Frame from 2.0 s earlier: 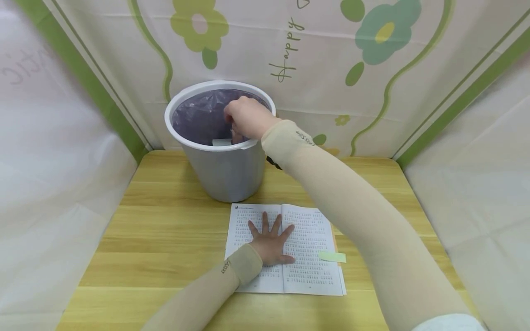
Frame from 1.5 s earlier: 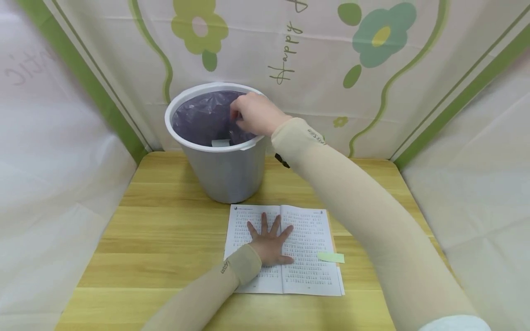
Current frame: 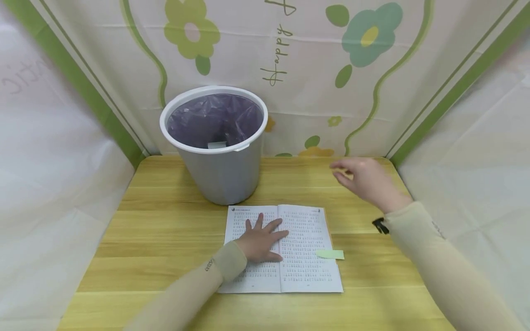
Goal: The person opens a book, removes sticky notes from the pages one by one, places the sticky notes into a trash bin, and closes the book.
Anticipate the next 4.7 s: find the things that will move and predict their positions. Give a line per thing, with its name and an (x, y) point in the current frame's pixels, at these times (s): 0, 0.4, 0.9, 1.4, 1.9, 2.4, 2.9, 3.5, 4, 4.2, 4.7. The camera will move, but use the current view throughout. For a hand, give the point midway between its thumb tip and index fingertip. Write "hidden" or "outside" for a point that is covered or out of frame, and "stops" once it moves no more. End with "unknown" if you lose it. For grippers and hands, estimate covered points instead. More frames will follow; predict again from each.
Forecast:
light green sticky note: (330, 254) (330, 254) (330, 254) (330, 253) (329, 252) (329, 252) (330, 247) (345, 221) (333, 148) (312, 116) (248, 95)
left hand: (286, 248) (280, 251) (280, 268) (281, 276) unknown
right hand: (334, 172) (344, 228) (340, 250) (336, 256) (337, 258) (339, 257) (343, 254) (355, 228) (346, 158) (322, 126) (261, 98)

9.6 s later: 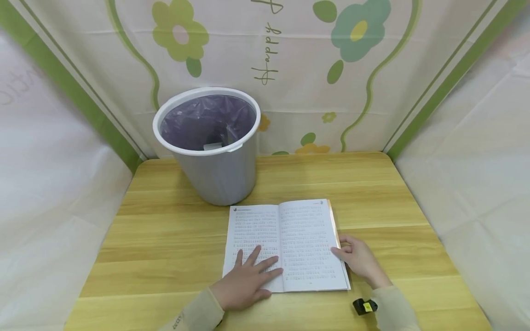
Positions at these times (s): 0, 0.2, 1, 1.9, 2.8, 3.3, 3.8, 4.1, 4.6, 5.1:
paperback book with illustrated cover: (283, 246) (289, 247) (308, 244) (292, 248) (280, 248) (281, 249) (282, 249) (282, 249) (283, 249) (280, 244)
left hand: (276, 284) (267, 271) (250, 252) (252, 255) (252, 255) (255, 253) stops
right hand: (333, 247) (340, 246) (361, 234) (308, 231) (278, 262) (278, 267) (282, 265) (305, 247) (305, 257) (303, 253)

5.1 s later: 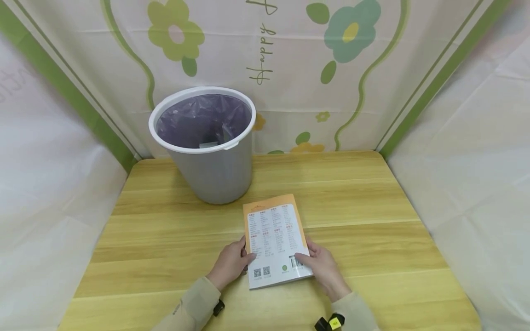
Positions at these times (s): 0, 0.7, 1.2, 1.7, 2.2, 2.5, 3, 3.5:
paperback book with illustrated cover: (276, 241) (293, 218) (317, 198) (310, 211) (301, 221) (295, 225) (285, 231) (282, 233)
left hand: (250, 247) (251, 246) (256, 239) (272, 210) (272, 218) (268, 221) (259, 226) (254, 225)
right hand: (298, 249) (314, 230) (327, 224) (314, 233) (293, 242) (277, 254) (294, 231) (306, 230)

